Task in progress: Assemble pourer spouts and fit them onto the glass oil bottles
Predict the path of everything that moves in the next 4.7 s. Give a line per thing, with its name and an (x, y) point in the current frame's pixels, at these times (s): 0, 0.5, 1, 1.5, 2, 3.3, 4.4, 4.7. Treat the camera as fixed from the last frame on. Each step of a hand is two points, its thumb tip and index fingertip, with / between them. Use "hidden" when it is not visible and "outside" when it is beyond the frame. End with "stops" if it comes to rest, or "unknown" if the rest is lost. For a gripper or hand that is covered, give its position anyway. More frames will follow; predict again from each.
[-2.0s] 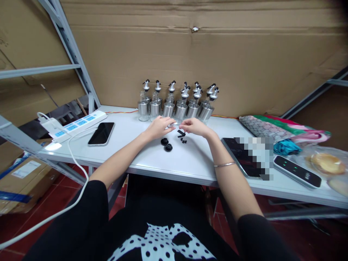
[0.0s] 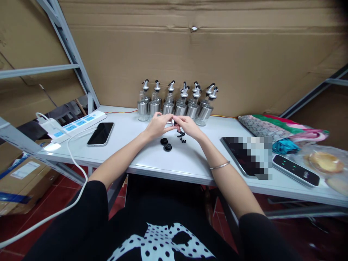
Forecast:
left hand: (176, 126)/(174, 121) (177, 128)/(173, 122) (177, 127)/(172, 122) (175, 124)/(171, 119) (174, 123)/(171, 119) (176, 111)/(169, 128) (177, 120)/(170, 129) (180, 126)/(179, 119)
right hand: (172, 115)/(176, 127) (196, 139)/(210, 147) (183, 108)/(189, 118) (171, 110)/(172, 126) (172, 112)/(177, 123) (177, 112)/(181, 125) (178, 118)/(180, 128) (183, 107)/(180, 119)

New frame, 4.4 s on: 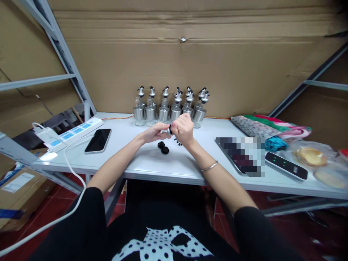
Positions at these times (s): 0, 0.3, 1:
silver and black pourer spout: (170, 129) (171, 123) (169, 122)
left hand: (172, 124)/(166, 133) (175, 130)/(175, 122) (174, 126)/(171, 120)
right hand: (173, 122)/(176, 131) (177, 111)/(175, 123) (172, 113)/(176, 128)

